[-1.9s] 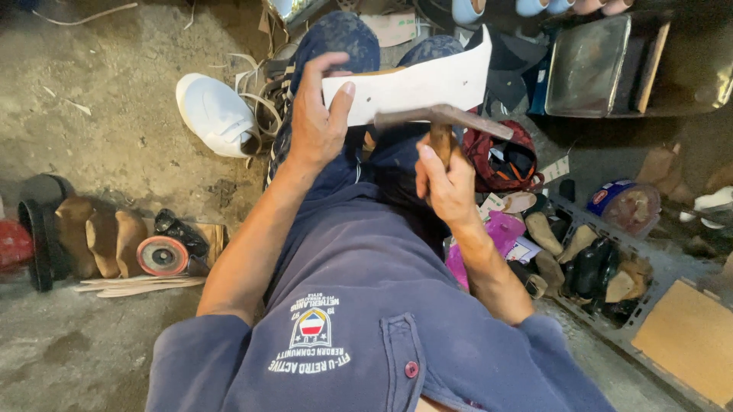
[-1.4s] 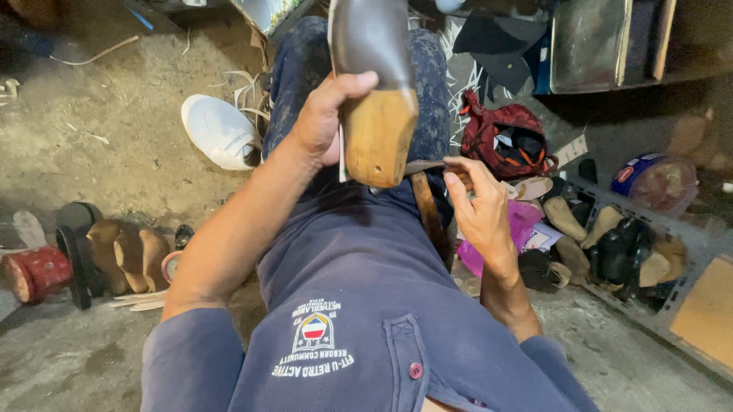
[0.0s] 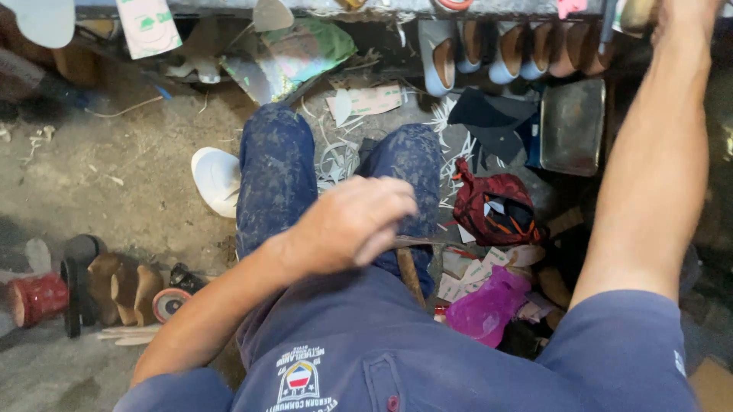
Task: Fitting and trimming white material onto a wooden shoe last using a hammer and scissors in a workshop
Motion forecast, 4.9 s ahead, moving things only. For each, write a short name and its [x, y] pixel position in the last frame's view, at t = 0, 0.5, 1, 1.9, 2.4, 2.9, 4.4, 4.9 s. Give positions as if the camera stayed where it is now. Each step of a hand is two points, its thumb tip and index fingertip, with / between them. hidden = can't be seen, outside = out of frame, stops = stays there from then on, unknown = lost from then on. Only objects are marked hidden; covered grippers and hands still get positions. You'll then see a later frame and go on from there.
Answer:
wooden shoe last with dark brown toe: hidden hidden outside [392, 147] [430, 151] [367, 201] [255, 228] [240, 199]
white Duratex insole board: [147, 25] [147, 25] [147, 25] outside [254, 200] [268, 209] [169, 217] [261, 293]
left hand: [390, 221]/[409, 214] [238, 130]/[237, 117] [249, 139]/[249, 128] [178, 6]/outside [251, 183]/[243, 135] [216, 197]/[276, 152] [213, 227]/[261, 168] [177, 164]/[236, 137]

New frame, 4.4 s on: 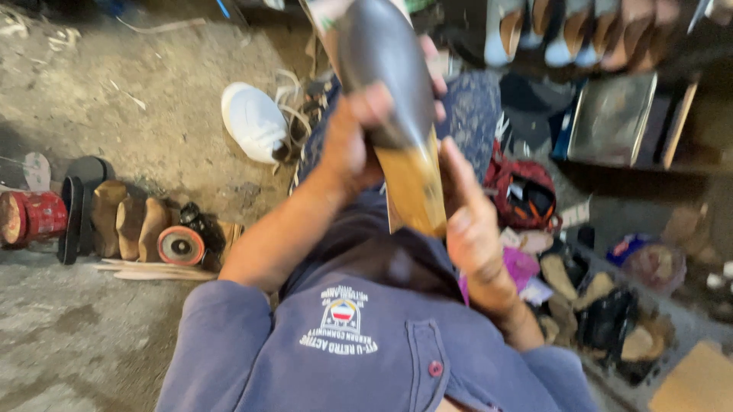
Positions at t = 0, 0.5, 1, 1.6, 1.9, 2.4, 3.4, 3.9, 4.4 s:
wooden shoe last with dark brown toe: [395, 120] [365, 97] [360, 123] [429, 131] [435, 135] [449, 93] hidden hidden hidden
white Duratex insole board: [349, 74] [377, 194] [409, 107] [389, 81] [395, 76] [412, 75] stops
left hand: [389, 95]/[425, 52] [326, 40]/[381, 28] [324, 114]/[363, 17] [448, 144]/[472, 59] [451, 142]/[478, 64] [478, 134]/[464, 55] [417, 81]/[465, 68] [421, 80]/[474, 68] [414, 77]/[474, 65]
right hand: [451, 211]/[454, 144] [444, 185]/[425, 164] [384, 234]/[419, 167] [441, 231]/[457, 169] [444, 232]/[461, 173] [476, 202]/[464, 160] unknown

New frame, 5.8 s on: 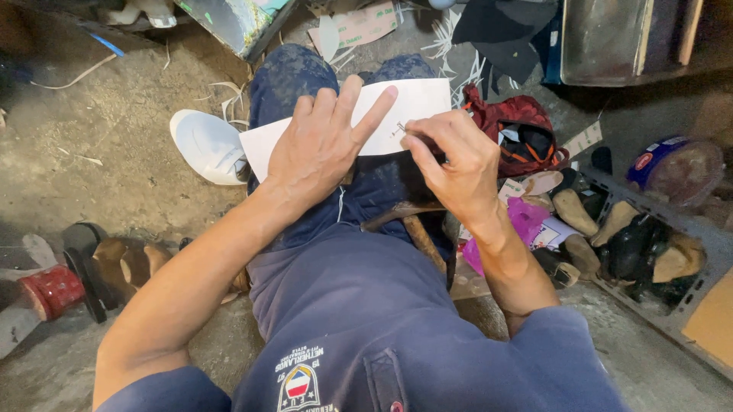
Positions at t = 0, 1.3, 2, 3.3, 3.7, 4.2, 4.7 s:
wooden-handled cobbler's hammer: [415, 225] [415, 225] [415, 225] [521, 182] [509, 149] [464, 134] [440, 133]
left hand: [348, 122]/[395, 87] [343, 124]/[394, 95] [341, 125]/[393, 96] [342, 127]/[403, 107] [339, 127]/[400, 105] [343, 123]/[389, 97] [352, 126]/[387, 100]
right hand: [405, 133]/[405, 125] outside [416, 123]/[417, 126] [485, 209]/[505, 187] [482, 165]/[482, 146] [443, 154]/[449, 143] [412, 136]/[424, 136]

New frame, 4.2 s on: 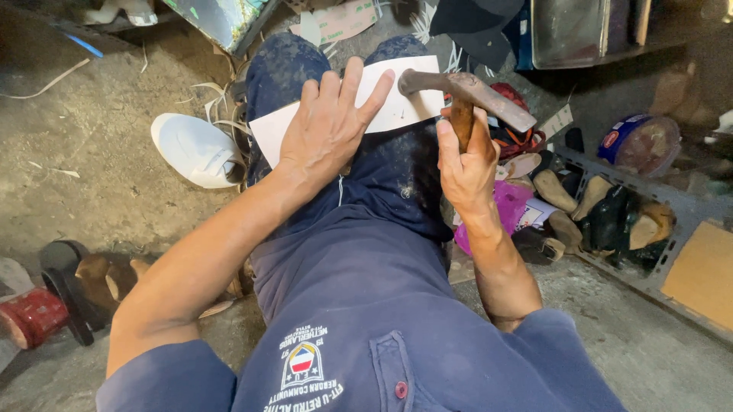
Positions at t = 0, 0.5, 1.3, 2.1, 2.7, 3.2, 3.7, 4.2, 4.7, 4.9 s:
wooden-handled cobbler's hammer: [463, 103] [439, 105] [343, 77] [380, 129] [354, 148] [508, 124] [522, 5] outside outside outside
wooden shoe last with dark brown toe: hidden hidden [311, 112] [319, 106] [325, 103] [329, 97] [332, 91] [336, 85] [235, 155] [231, 172]
white Duratex insole board: [349, 105] [348, 110] [333, 124] [338, 123] [342, 117] [346, 117] [353, 116] [339, 39] [174, 80] [159, 87]
left hand: [343, 102]/[388, 72] [353, 104]/[386, 75] [269, 145]/[225, 116] [292, 144]/[285, 114] [273, 142]/[284, 113] [270, 142]/[281, 114] [291, 134]/[238, 72] [354, 122]/[337, 38] [225, 127]/[216, 81] [190, 117]/[185, 102]
right hand: [444, 124]/[447, 115] [412, 109]/[423, 110] [324, 128]/[337, 111] [379, 156]/[368, 136] [353, 170]/[348, 152] [472, 140]/[462, 131] [496, 20]/[508, 28] outside unknown

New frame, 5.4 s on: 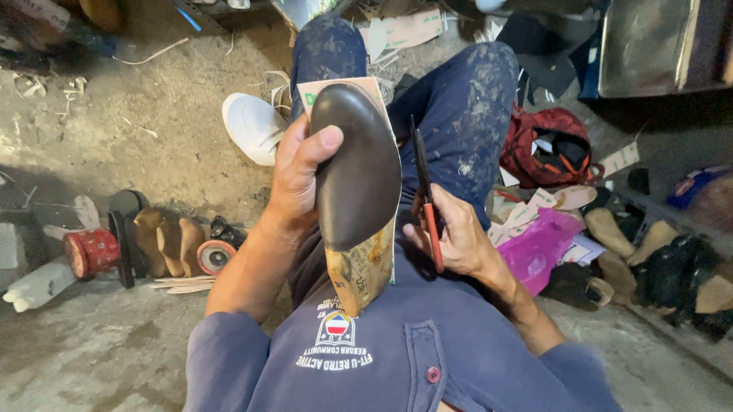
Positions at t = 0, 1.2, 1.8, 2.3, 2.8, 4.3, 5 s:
wooden shoe last with dark brown toe: [357, 195] [360, 216] [364, 215] [366, 217] [365, 224] [349, 236] [340, 248]
white Duratex insole board: [376, 109] [378, 120] [380, 115] [388, 109] [393, 122] [375, 171] [379, 198]
red-handled scissors: [426, 200] [428, 223] [433, 215] [441, 206] [442, 204] [430, 209] [442, 234]
left hand: [339, 127]/[343, 117] [349, 158]/[347, 142] [372, 159]/[364, 156] [389, 169]/[376, 163] [392, 182]/[382, 169] [384, 229]/[402, 185] [385, 243]/[407, 210]
right hand: [407, 225]/[415, 213] [408, 239]/[423, 242] [408, 228]/[421, 234] [413, 222]/[430, 224] [418, 216]/[434, 218] [409, 228]/[439, 215] [433, 253]/[457, 242]

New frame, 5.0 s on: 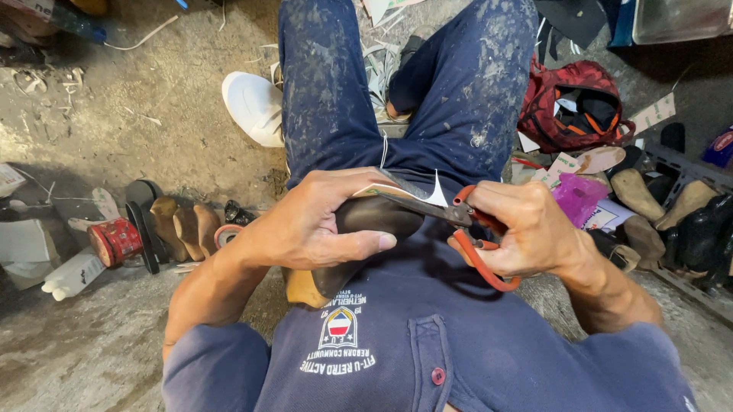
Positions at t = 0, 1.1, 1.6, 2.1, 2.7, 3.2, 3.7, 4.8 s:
wooden shoe last with dark brown toe: [349, 246] [366, 234] [354, 71] [219, 83] [214, 107] [216, 104] [214, 109] [243, 123]
white Duratex insole board: [389, 189] [417, 167] [452, 137] [302, 34] [228, 56] [233, 54] [243, 58] [284, 68]
red-handled scissors: [460, 217] [444, 157] [482, 117] [427, 153] [413, 162] [417, 177] [427, 193] [431, 204]
left hand: [397, 238]/[421, 200] [394, 179]/[392, 114] [407, 165]/[402, 129] [321, 119]/[312, 92] [338, 139]/[319, 104] [336, 149]/[318, 108] [355, 171]/[336, 120] [364, 197]/[359, 166]
right hand: [451, 239]/[477, 225] [422, 204]/[423, 182] [412, 151]/[420, 127] [399, 190]/[400, 173] [384, 195]/[386, 182] [393, 207]/[408, 210] [405, 221]/[417, 220] [410, 228]/[425, 229]

